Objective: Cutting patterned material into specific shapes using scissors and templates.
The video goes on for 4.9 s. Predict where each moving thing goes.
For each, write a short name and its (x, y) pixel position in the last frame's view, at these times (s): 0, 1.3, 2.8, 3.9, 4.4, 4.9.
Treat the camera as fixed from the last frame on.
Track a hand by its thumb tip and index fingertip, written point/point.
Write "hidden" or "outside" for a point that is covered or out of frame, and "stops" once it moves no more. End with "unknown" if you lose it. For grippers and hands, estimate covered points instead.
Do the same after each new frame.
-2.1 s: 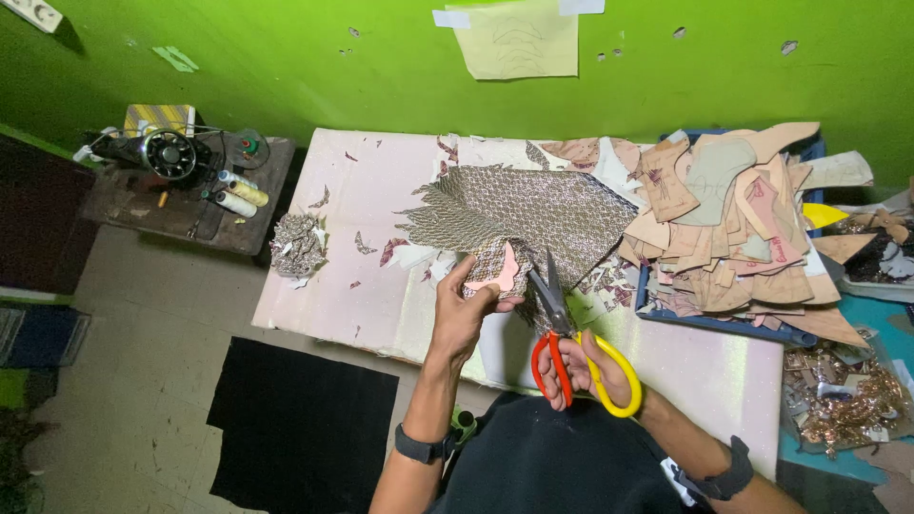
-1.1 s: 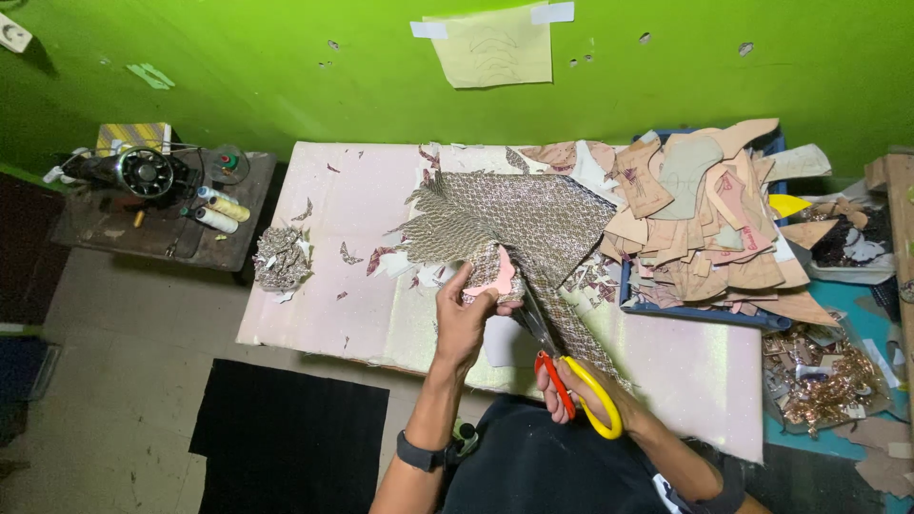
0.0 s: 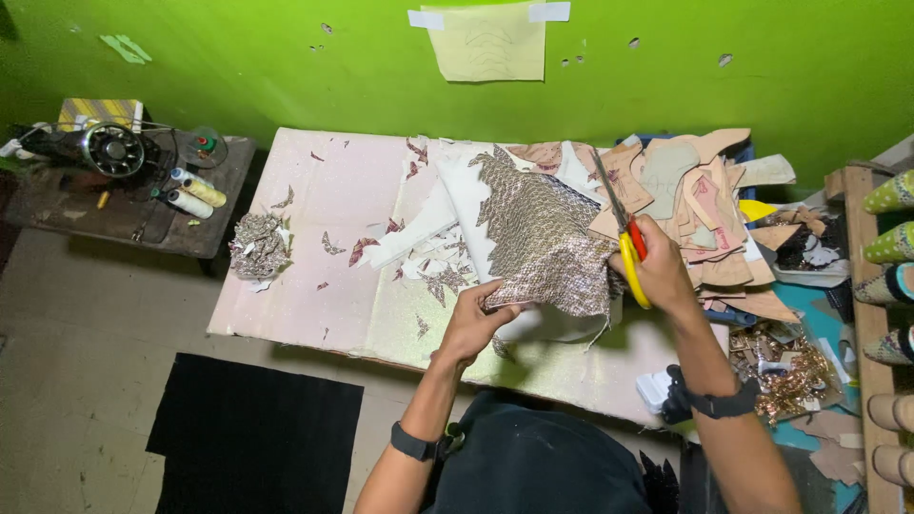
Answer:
scissors with red and yellow handles: (626, 233) (581, 354) (562, 337) (571, 335) (579, 330) (579, 319)
small pink template: hidden (527, 256) (528, 264) (544, 283) (547, 289) (536, 287)
patterned material sheet with white backing: (540, 246) (528, 230) (518, 231) (526, 234) stops
left hand: (518, 310)/(520, 286) (521, 278)/(516, 255) (525, 281)/(515, 262) (538, 301)/(531, 276) (538, 305)/(523, 276) (529, 300)/(526, 279)
right hand: (615, 256)/(627, 234) (583, 358)/(569, 381) (565, 343)/(557, 371) (581, 338)/(564, 363) (587, 334)/(574, 360) (586, 324)/(578, 353)

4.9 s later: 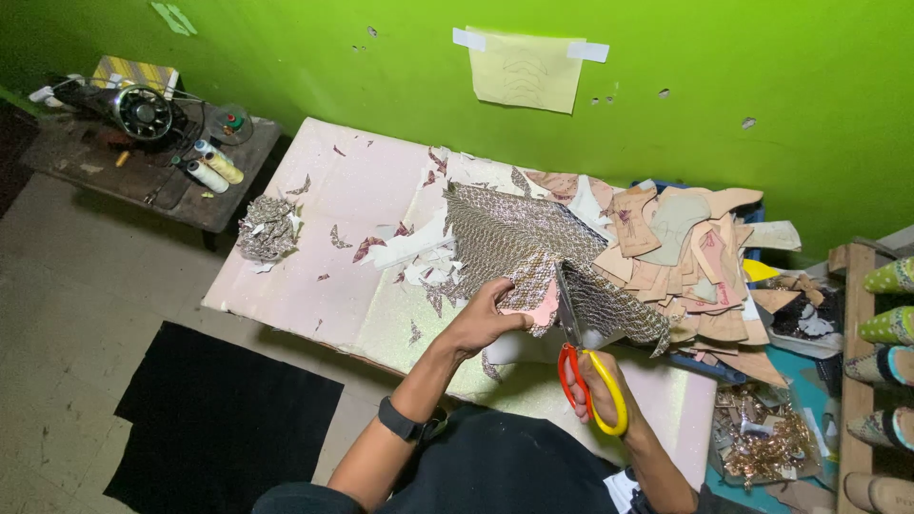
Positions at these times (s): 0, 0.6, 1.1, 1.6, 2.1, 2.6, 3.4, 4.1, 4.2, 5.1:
scissors with red and yellow handles: (578, 347) (580, 345) (602, 336) (556, 281) (575, 259) (558, 253) (572, 287) (564, 322) (562, 320) (569, 311)
small pink template: (541, 308) (525, 303) (508, 292) (510, 300) (513, 281) (499, 264) (494, 270) (481, 275) (479, 278) (476, 281)
patterned material sheet with white backing: (543, 257) (535, 252) (519, 243) (521, 239) (515, 236) (521, 230) (523, 233) (526, 236) (524, 236) (509, 231)
left hand: (532, 321)/(532, 300) (511, 317)/(521, 289) (492, 301)/(499, 280) (495, 307)/(507, 280) (496, 285)/(503, 256) (504, 270)/(503, 248) (492, 282)/(497, 242) (479, 286)/(488, 247) (478, 289)/(489, 250) (476, 294)/(498, 253)
right hand: (585, 352)/(572, 381) (583, 350)/(577, 376) (572, 357)/(589, 357) (529, 297)/(545, 293) (535, 275)/(550, 268) (523, 262)/(535, 257) (556, 299)/(562, 305) (564, 328)/(570, 349) (559, 323)/(569, 345) (563, 325)/(589, 324)

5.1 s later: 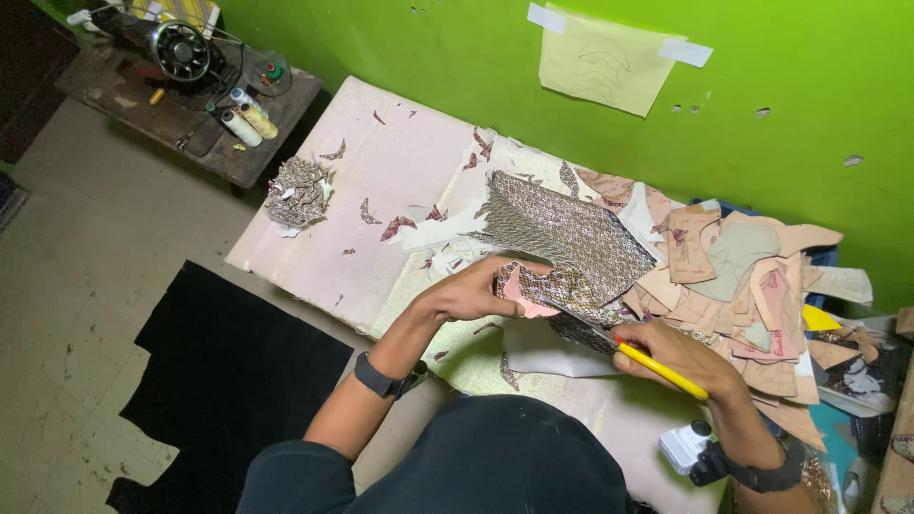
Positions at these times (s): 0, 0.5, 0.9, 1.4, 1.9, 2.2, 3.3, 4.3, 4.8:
scissors with red and yellow handles: (617, 344) (623, 350) (617, 353) (610, 355) (606, 349) (603, 347) (594, 370) (557, 333) (498, 330)
small pink template: (526, 301) (534, 310) (535, 314) (539, 317) (546, 321) (553, 324) (574, 339) (451, 311) (390, 342)
patterned material sheet with white backing: (571, 253) (575, 253) (575, 252) (576, 251) (573, 248) (577, 246) (582, 248) (555, 243) (555, 243)
left hand: (524, 316)/(553, 274) (524, 322)/(565, 281) (519, 326)/(567, 287) (526, 332)/(569, 288) (538, 338)/(574, 289) (543, 341)/(576, 291) (567, 355)/(582, 288) (459, 324)/(435, 267) (380, 369)/(356, 281)
right hand: (610, 360)/(636, 360) (616, 369)/(646, 361) (615, 381)/(639, 364) (614, 387)/(632, 362) (611, 382)/(624, 363) (620, 381)/(609, 362) (617, 393)/(580, 381) (523, 361)/(528, 361) (437, 338)/(453, 332)

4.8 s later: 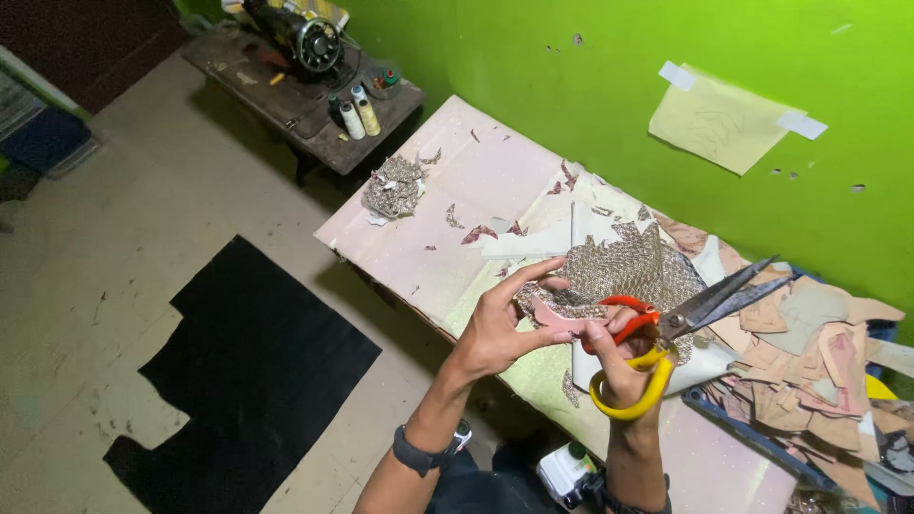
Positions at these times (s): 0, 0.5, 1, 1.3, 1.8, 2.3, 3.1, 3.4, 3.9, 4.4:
scissors with red and yellow handles: (663, 331) (596, 348) (595, 321) (622, 295) (661, 239) (646, 197) (632, 152) (624, 150) (590, 158) (607, 169)
small pink template: (563, 323) (500, 321) (498, 300) (521, 267) (566, 215) (560, 165) (547, 140) (542, 160) (541, 126) (556, 138)
left hand: (568, 340)/(560, 259) (481, 307)/(483, 294) (472, 279)/(471, 292) (498, 242)/(505, 250) (548, 194)/(548, 203) (543, 139)/(542, 151) (528, 133)/(537, 127) (527, 162)/(541, 157) (515, 131)/(527, 126) (535, 150)/(543, 143)
right hand: (593, 330)/(613, 327) (522, 337)/(545, 335) (529, 314)/(550, 308) (548, 288)/(571, 279) (591, 229)/(615, 225) (585, 183)/(609, 179) (578, 139)/(603, 138) (577, 143)/(598, 142) (540, 148)/(560, 150) (558, 162)/(578, 159)

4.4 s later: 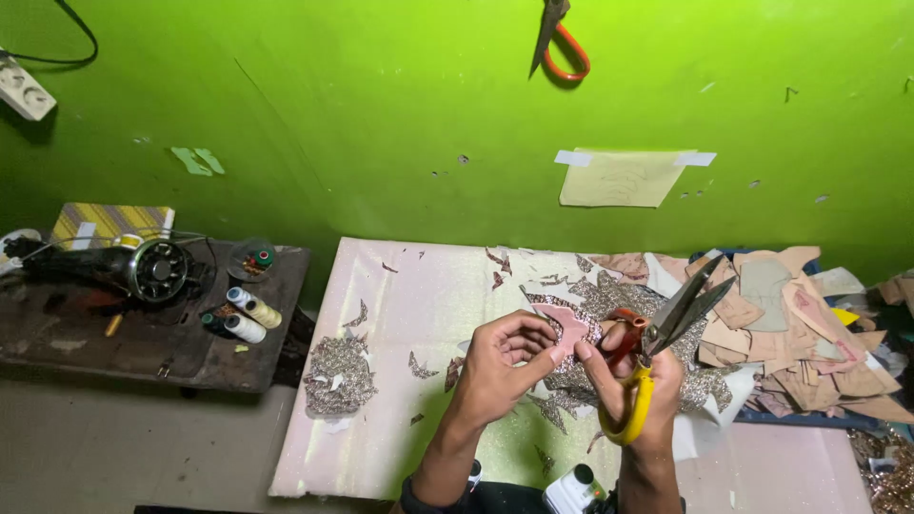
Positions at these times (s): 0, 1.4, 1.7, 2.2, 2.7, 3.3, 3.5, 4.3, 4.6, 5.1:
scissors with red and yellow handles: (646, 347) (648, 321) (650, 337) (617, 374) (595, 376) (597, 371) (597, 372) (598, 379) (601, 382) (600, 387)
small pink template: (568, 327) (576, 302) (568, 298) (542, 258) (554, 270) (563, 273) (565, 279) stops
left hand: (561, 355)/(556, 336) (584, 318)/(577, 294) (575, 317)/(566, 293) (554, 276)/(539, 253) (569, 286)/(550, 266) (579, 293)/(564, 271) (579, 298)/(563, 276) (580, 306)/(562, 285) (578, 305)/(559, 284) (573, 306)/(555, 280)
right hand: (583, 350)/(606, 344) (598, 327)/(623, 326) (593, 339)/(619, 338) (609, 391)/(591, 378) (591, 387)/(567, 377) (593, 382)/(568, 376) (594, 384)/(568, 379) (598, 394)/(568, 390) (600, 396)/(574, 396) (601, 400)/(582, 409)

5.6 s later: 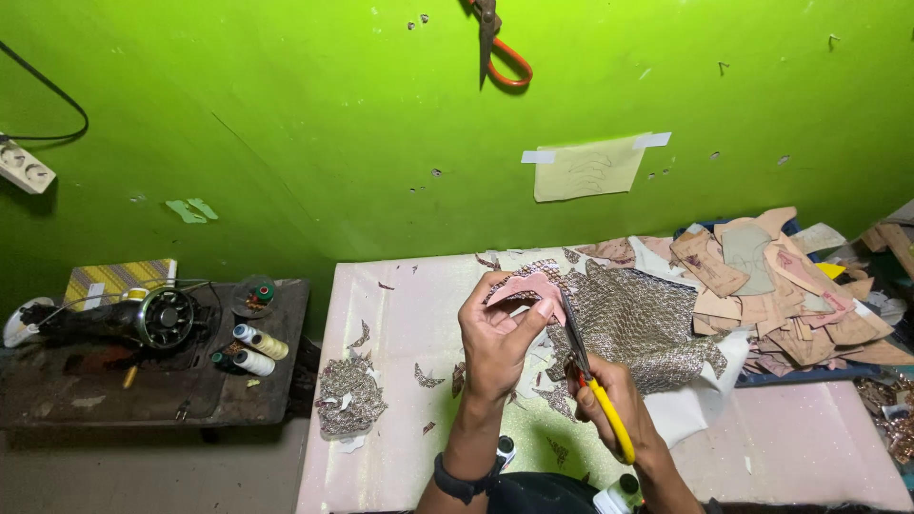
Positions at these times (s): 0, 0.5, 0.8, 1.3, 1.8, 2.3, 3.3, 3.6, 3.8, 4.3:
scissors with red and yellow handles: (588, 376) (590, 373) (595, 369) (596, 369) (623, 345) (658, 324) (598, 369) stops
small pink template: (530, 287) (538, 287) (548, 290) (551, 291) (551, 294) (573, 316) (540, 296) stops
left hand: (545, 306)/(530, 281) (549, 305)/(536, 283) (560, 309)/(548, 288) (564, 308)/(547, 288) (561, 313)/(549, 288) (573, 336)/(574, 310) (542, 309)/(539, 291) (548, 312)/(547, 292) stops
right hand: (583, 390)/(577, 392) (588, 390)/(579, 392) (591, 383)/(573, 386) (592, 381)/(580, 391) (608, 359)/(592, 356) (596, 335)/(611, 326) (588, 378)/(589, 385) stops

